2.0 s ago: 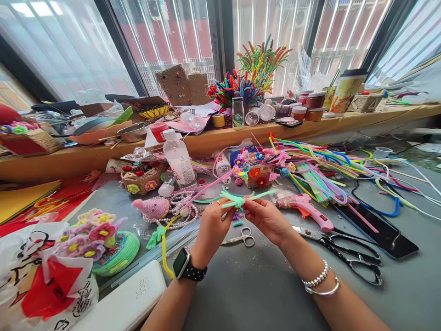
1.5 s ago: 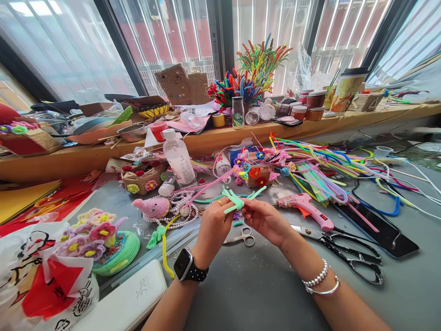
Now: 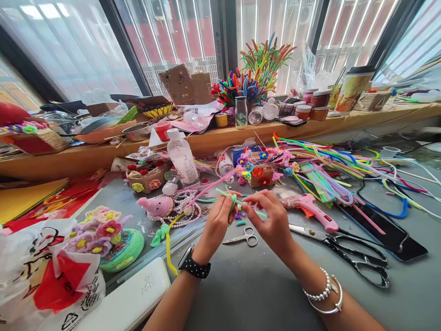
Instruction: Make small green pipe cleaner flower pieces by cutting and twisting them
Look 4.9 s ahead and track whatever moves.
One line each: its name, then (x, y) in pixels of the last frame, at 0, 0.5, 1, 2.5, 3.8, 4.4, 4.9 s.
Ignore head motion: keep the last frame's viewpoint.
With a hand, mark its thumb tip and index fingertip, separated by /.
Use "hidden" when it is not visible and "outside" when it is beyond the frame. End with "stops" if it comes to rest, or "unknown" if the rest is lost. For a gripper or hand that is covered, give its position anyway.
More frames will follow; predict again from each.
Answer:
small twisted green pipe cleaner piece: (234, 199) (236, 200) (238, 211) (239, 205) (238, 202) (233, 200) (238, 206)
left hand: (232, 196)/(240, 196) (241, 200)/(246, 195) (242, 201)/(243, 218) (237, 204)/(238, 213) (236, 201)/(237, 213) (236, 204)/(237, 211) (238, 209)/(235, 211)
right hand: (245, 206)/(243, 206) (247, 207)/(238, 200) (248, 207)/(237, 202) (243, 212)/(238, 205) (246, 209)/(240, 206) (246, 213)/(229, 201) (246, 212)/(234, 201)

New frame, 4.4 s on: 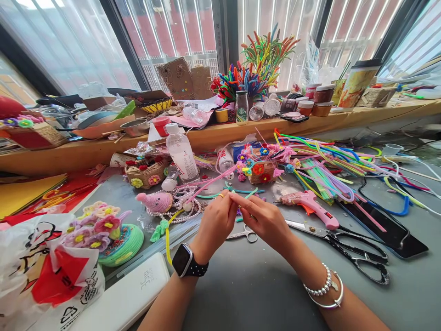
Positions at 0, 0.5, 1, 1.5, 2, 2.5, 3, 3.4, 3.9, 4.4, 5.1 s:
small twisted green pipe cleaner piece: (233, 196) (238, 202) (239, 201) (242, 202) (247, 210) (247, 213) (241, 209) (237, 215) (235, 212) (237, 204) (238, 203)
left hand: (236, 200)/(237, 207) (238, 205)/(235, 207) (237, 205)/(238, 206) (237, 202)/(239, 208) (241, 208)/(244, 215) (244, 211)/(248, 218) (240, 209)/(238, 221) (240, 206)/(235, 222) (238, 204)/(231, 219) (237, 199)/(235, 206) (235, 206)/(237, 202)
right hand: (246, 209)/(229, 197) (246, 208)/(234, 197) (244, 206)/(241, 206) (249, 205)/(244, 205) (250, 206)/(252, 215) (249, 211)/(256, 217) (238, 216)/(241, 218) (239, 218)/(240, 220) (242, 211)/(241, 214) (244, 207)/(238, 206) (244, 205)/(242, 206)

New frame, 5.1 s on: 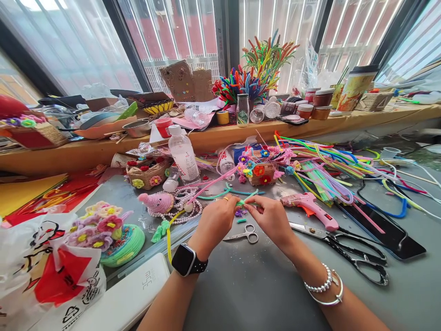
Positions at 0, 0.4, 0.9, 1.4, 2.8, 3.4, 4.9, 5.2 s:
small twisted green pipe cleaner piece: (240, 204) (240, 206) (240, 207) (240, 207) (241, 216) (242, 206) stops
left hand: (237, 207)/(238, 203) (237, 208)/(236, 210) (236, 209)/(234, 214) (236, 209)/(234, 214) (241, 212)/(237, 228) (241, 208)/(242, 208) (243, 209)/(241, 209) (241, 207)/(238, 210)
right hand: (245, 205)/(243, 206) (244, 210)/(243, 210) (243, 211)/(242, 211) (242, 212)/(242, 210) (247, 214)/(244, 215) (247, 208)/(244, 210) stops

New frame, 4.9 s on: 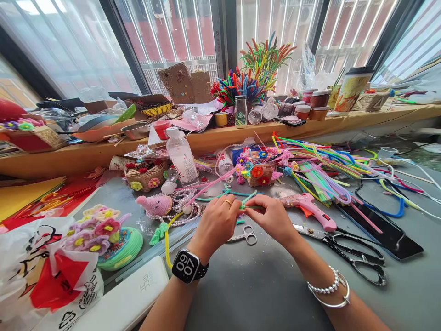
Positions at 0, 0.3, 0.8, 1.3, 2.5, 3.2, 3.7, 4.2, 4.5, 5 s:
left hand: (241, 211)/(239, 210) (239, 209)/(236, 212) (239, 210)/(237, 211) (237, 210)/(234, 216) (235, 201)/(230, 219) (235, 204)/(233, 217) (236, 204)/(235, 215) (237, 200)/(230, 220) (238, 201)/(231, 221) (238, 206)/(237, 222)

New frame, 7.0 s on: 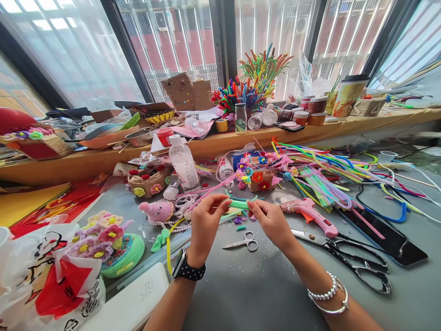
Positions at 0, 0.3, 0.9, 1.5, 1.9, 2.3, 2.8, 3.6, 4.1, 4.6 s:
small twisted green pipe cleaner piece: (239, 204) (237, 204) (235, 205) (234, 206) (233, 205) (233, 207) (240, 214) (239, 218) (239, 218) (220, 200)
long light green pipe cleaner: (247, 204) (247, 204) (247, 204) (247, 204) (247, 204) (247, 204) (247, 204) (247, 204) (247, 204) (251, 193)
left hand: (230, 203)/(229, 200) (226, 203)/(227, 196) (220, 201)/(222, 201) (220, 198)/(221, 202) (220, 197)/(220, 202) (219, 198)/(221, 198) (242, 213)/(236, 220) (239, 213)/(233, 221) (235, 212)/(229, 220) (214, 199)/(214, 208)
right hand: (250, 202)/(252, 219) (247, 202)/(250, 221) (248, 202)/(249, 221) (247, 203)/(250, 222) (247, 202)/(250, 221) (247, 204)/(250, 221) (242, 211)/(246, 229) (240, 213)/(246, 231) (246, 220)/(249, 232) (270, 189)/(271, 185)

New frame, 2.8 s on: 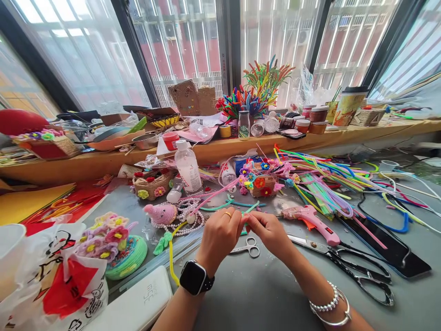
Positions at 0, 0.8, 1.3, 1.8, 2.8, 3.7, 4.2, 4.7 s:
small twisted green pipe cleaner piece: (243, 219) (242, 222) (242, 222) (224, 204) (241, 215) (247, 211) (251, 212) (245, 214)
long light green pipe cleaner: (249, 210) (249, 210) (249, 210) (254, 198) (265, 202) (266, 203) (266, 199) (267, 198)
left hand: (245, 218)/(239, 225) (242, 218)/(236, 225) (239, 216)/(232, 224) (218, 203)/(217, 212) (246, 217)/(250, 217) (245, 216)/(248, 220) stops
right hand: (245, 216)/(248, 234) (244, 217)/(249, 236) (249, 225)/(252, 237) (273, 194)/(274, 191) (252, 208)/(249, 214) (255, 207)/(253, 213) (259, 204)/(259, 211) (260, 202)/(258, 207)

